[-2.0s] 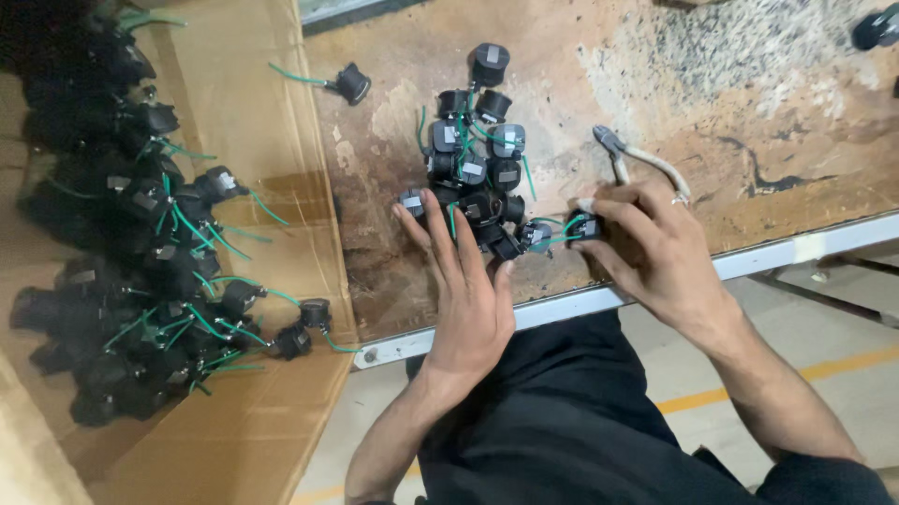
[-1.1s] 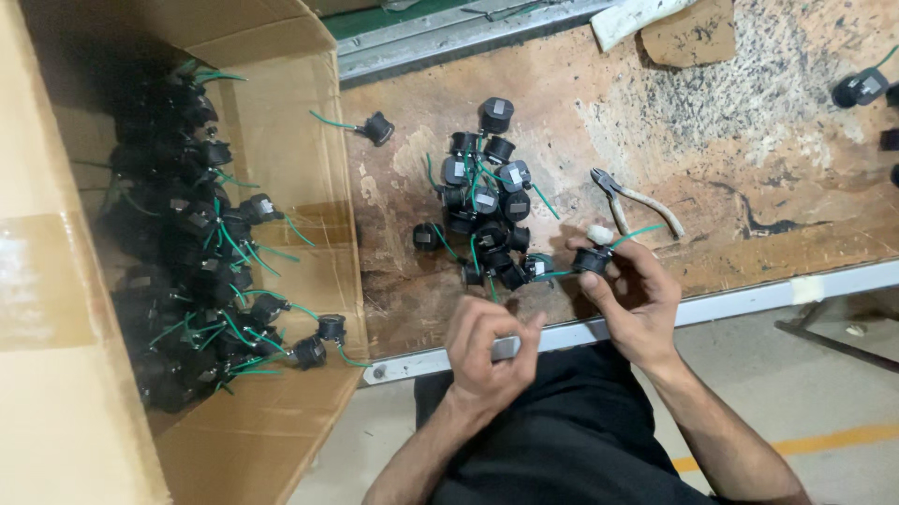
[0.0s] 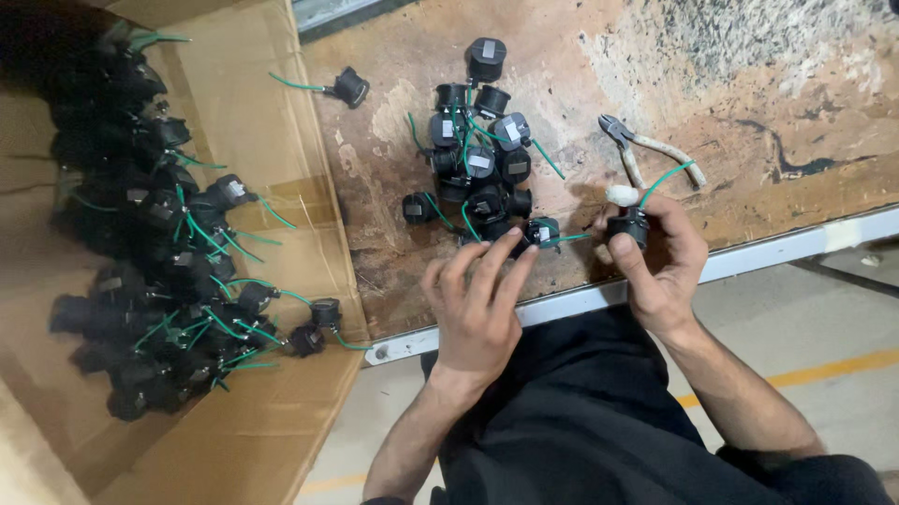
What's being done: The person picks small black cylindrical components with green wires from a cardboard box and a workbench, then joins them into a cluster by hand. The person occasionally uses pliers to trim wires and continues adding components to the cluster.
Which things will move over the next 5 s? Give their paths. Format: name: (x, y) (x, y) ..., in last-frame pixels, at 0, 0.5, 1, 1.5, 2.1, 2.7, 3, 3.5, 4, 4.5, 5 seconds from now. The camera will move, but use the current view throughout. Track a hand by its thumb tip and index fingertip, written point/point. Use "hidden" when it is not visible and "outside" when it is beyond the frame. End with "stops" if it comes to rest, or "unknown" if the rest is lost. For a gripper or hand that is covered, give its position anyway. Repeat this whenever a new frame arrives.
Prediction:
black component with green wire: (627, 229) (612, 258) (607, 264) (617, 275) (615, 281) (607, 286) (597, 298) (615, 279) (625, 276) (632, 280) (610, 284)
black component with green wire: (542, 231) (543, 228) (575, 239) (611, 251) (607, 263) (603, 268) (593, 283) (624, 265) (631, 260) hidden hidden
black component with green wire: (517, 244) (520, 260) (520, 279) (533, 282) (540, 285) (542, 285) (563, 289) (594, 261) (604, 256) (613, 271) (596, 283)
black component with green wire: (467, 248) (467, 248) (467, 248) (467, 248) (467, 248) (467, 248) (467, 248) (467, 248) (462, 249) (510, 276) (546, 277)
left hand: (503, 288)/(527, 250) (512, 276)/(508, 258) (525, 298)/(491, 273) (534, 300)/(503, 276) (542, 305)/(511, 272) (545, 306)/(516, 272) (563, 308)/(555, 263) (490, 286)/(496, 269) (470, 263)/(451, 227) (507, 302)/(480, 258) (544, 301)/(523, 254)
right hand: (615, 239)/(624, 205) (565, 250)/(580, 213) (573, 254)/(581, 217) (576, 262)/(591, 221) (577, 261)/(594, 236) (568, 269)/(592, 245) (563, 300)/(570, 259) (573, 288)/(590, 249) (586, 276)/(604, 243) (595, 292)/(615, 246) (587, 300)/(619, 259)

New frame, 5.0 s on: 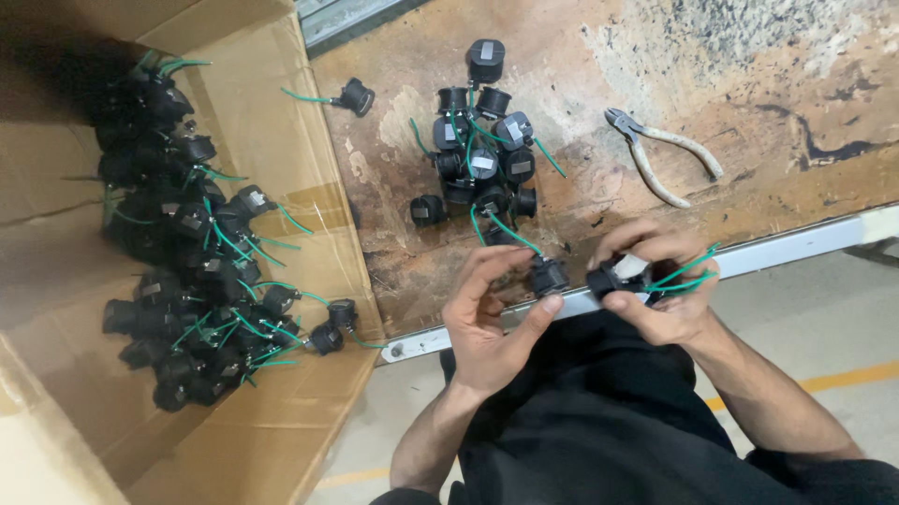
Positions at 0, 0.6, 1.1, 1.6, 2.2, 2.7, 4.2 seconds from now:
black component with green wire: (625, 281) (631, 267) (659, 280) (644, 287) (622, 288) (607, 280) (609, 284)
black component with green wire: (548, 276) (614, 257) (661, 206) (642, 249) hidden hidden hidden
black component with green wire: (499, 236) (499, 236) (499, 236) (500, 235) (530, 271) (555, 275) (617, 263)
left hand: (555, 299)/(532, 253) (622, 307)/(602, 287) (544, 283)/(534, 281) (487, 270)/(490, 245) (521, 273)/(507, 282) (557, 293)/(535, 248) (485, 235)/(480, 210)
right hand: (602, 297)/(634, 256) (605, 280)/(642, 225) (713, 199)/(632, 234) (653, 277)/(610, 238) (580, 314)/(602, 287) (562, 293)/(572, 251) (607, 297)/(615, 233)

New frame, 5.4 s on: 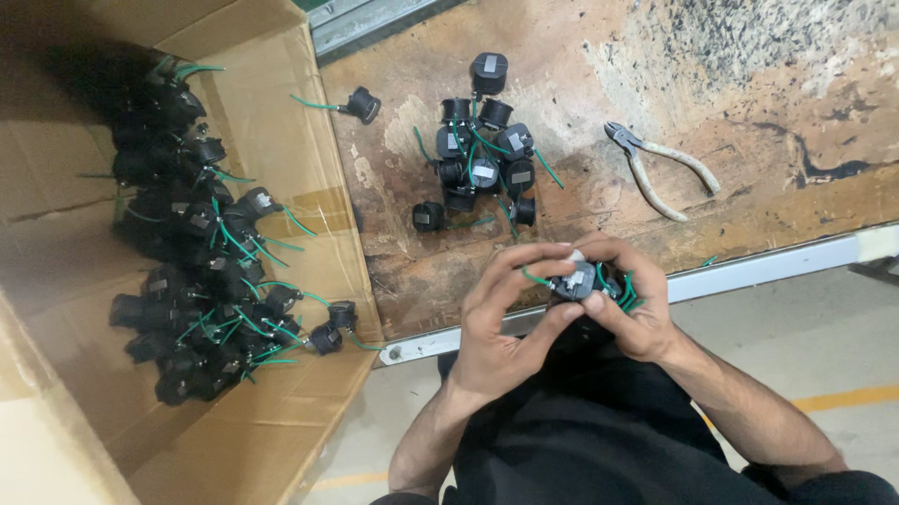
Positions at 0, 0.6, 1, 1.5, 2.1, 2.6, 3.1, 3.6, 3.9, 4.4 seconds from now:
pliers with pale handles: (656, 164) (656, 164) (655, 163) (591, 320) (583, 345) (585, 342) (575, 327) (574, 327) (645, 283) (747, 130)
black component with green wire: (572, 281) (545, 281) (525, 287) (528, 302) (540, 313) (546, 314) (538, 308) (530, 309) (521, 282) (548, 260)
left hand: (572, 306)/(562, 266) (510, 276)/(527, 234) (479, 267)/(519, 264) (495, 273)/(531, 282) (516, 288)/(542, 290) (523, 290)/(545, 290) (512, 280)/(537, 287) (512, 291)/(531, 286) (499, 273)/(513, 266) (551, 275)/(521, 257)
right hand: (587, 301)/(579, 259) (831, 180)/(870, 153) (667, 198)/(696, 198) (633, 332)/(603, 339) (618, 338)/(594, 356) (606, 328)/(597, 358) (595, 335)/(599, 343) (584, 328)/(591, 340) (634, 284)/(646, 288) (576, 300)/(582, 249)

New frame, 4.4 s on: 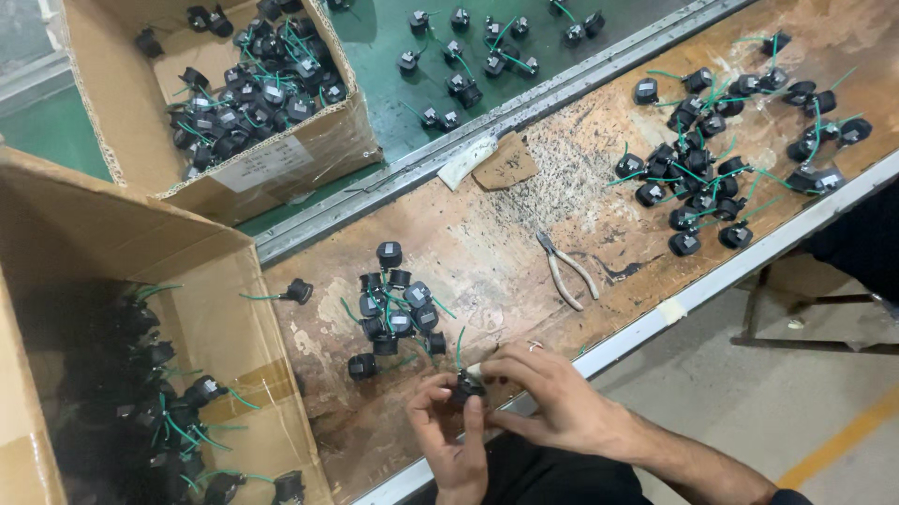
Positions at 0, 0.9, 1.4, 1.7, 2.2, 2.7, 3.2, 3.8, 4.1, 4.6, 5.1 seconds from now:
black component with green wire: (468, 387) (470, 357) (464, 385) (457, 410) (462, 413) (473, 399) (521, 328) (585, 296) (525, 302) (542, 319) (526, 352)
black component with green wire: (417, 295) (417, 295) (417, 295) (417, 295) (417, 295) (417, 295) (417, 295) (417, 295) (468, 293) (498, 315) (483, 346)
black component with green wire: (361, 366) (361, 366) (361, 366) (361, 366) (361, 366) (361, 366) (361, 366) (388, 370) (402, 384) (415, 406) (446, 393)
left hand: (476, 402)/(447, 392) outside/(805, 494) outside/(832, 477) outside/(820, 482) outside/(825, 479) outside/(826, 504) (472, 408)/(462, 408) (437, 392)/(389, 353) (435, 401)/(405, 368) (419, 412)/(414, 388) (441, 407)/(436, 372)
right hand: (496, 414)/(485, 368) (477, 376)/(468, 342) (476, 405)/(464, 371) (470, 427)/(457, 391) (475, 431)/(460, 393) (484, 419)/(470, 384) (484, 338)/(487, 310) (539, 290)/(552, 262) (486, 313)/(495, 282) (518, 335)/(518, 303) (517, 360)/(487, 331)

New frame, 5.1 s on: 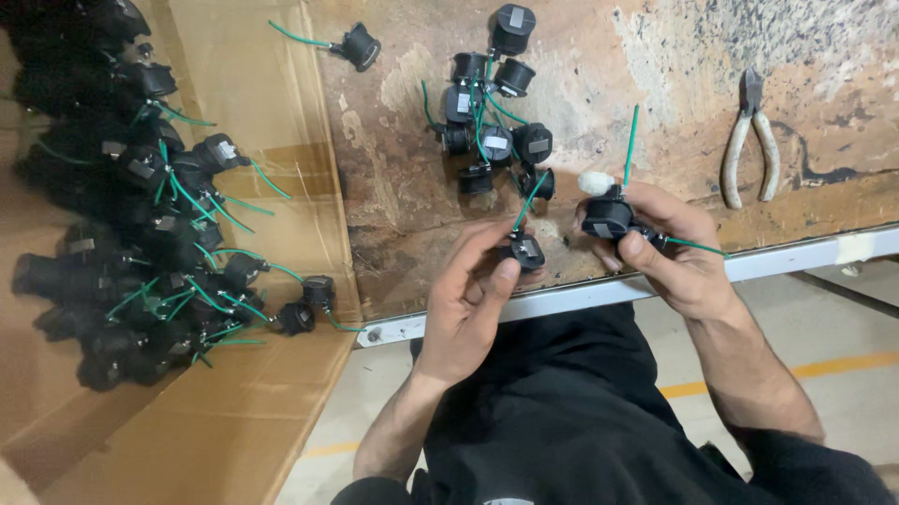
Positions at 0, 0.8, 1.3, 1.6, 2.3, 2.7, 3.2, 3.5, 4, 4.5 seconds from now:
black component with green wire: (645, 238) (607, 269) (622, 268) (618, 267) (629, 242) (636, 256) (632, 260) (638, 291) (623, 296) (631, 305)
black component with green wire: (607, 217) (594, 257) (609, 255) hidden hidden hidden hidden hidden hidden hidden
black component with green wire: (524, 252) (551, 274) (577, 259) (593, 254) (630, 229) hidden hidden hidden hidden hidden
black component with green wire: (538, 184) (538, 184) (538, 184) (538, 184) (554, 219) (593, 242) (593, 249) (604, 256) (576, 263) (592, 266)
left hand: (514, 267)/(518, 223) (578, 302)/(543, 241) (570, 289)/(555, 247) (563, 282)/(561, 248) (556, 238)/(537, 205) (572, 264)/(580, 225) (565, 260)/(571, 230) (580, 279)/(571, 232) (584, 283)/(569, 238) (586, 288)/(585, 240)
right hand: (630, 245)/(600, 192) (561, 298)/(568, 244) (583, 278)/(581, 242) (590, 282)/(578, 234) (592, 252)/(608, 218) (593, 270)/(611, 224) (591, 279)/(608, 231) (632, 262)/(607, 241) (615, 283)/(594, 250) (631, 267)/(587, 270)

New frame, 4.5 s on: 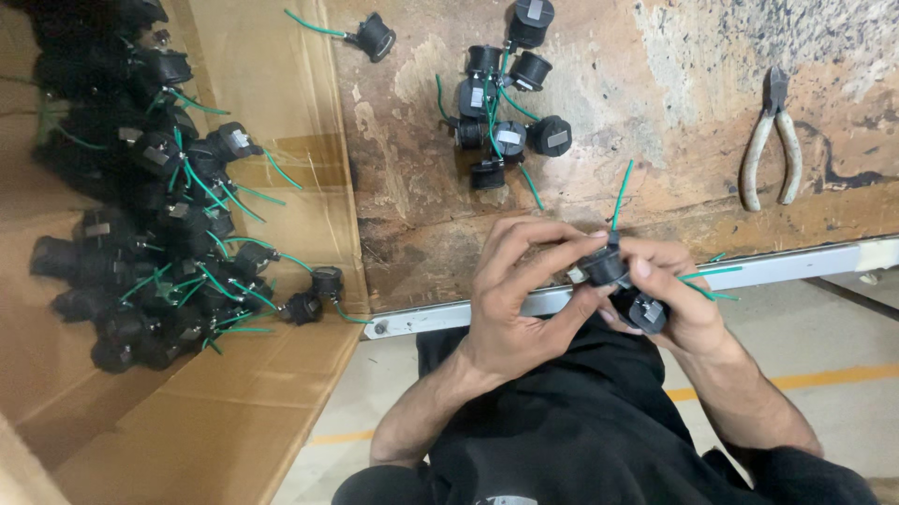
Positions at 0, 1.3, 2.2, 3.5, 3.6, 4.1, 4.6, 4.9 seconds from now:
black component with green wire: (642, 306) (648, 292) (637, 268) (620, 253) (621, 254) (621, 253) (618, 252) (612, 263)
black component with green wire: (603, 265) (643, 265) (632, 229) (620, 211) (623, 212) (635, 214) (632, 206) (609, 225)
black component with green wire: (549, 136) (579, 205) (570, 240) (587, 234) (589, 235) (598, 229) (600, 225) hidden
black component with green wire: (486, 174) (486, 174) (486, 174) (488, 186) (491, 188) (539, 222) (552, 237) (584, 254)
left hand: (596, 288)/(597, 239) (582, 229)/(568, 190) (577, 257)/(568, 217) (493, 204)/(477, 163) (494, 206)/(481, 166) (546, 242)/(524, 201) (564, 253)/(542, 209) (581, 263)/(586, 240)
right hand: (643, 267)/(597, 269) (668, 291)/(625, 244) (678, 236)/(617, 206) (654, 211)/(591, 193) (657, 213)/(595, 192) (652, 247)/(609, 193) (645, 248)/(616, 182) (602, 269)/(595, 207)

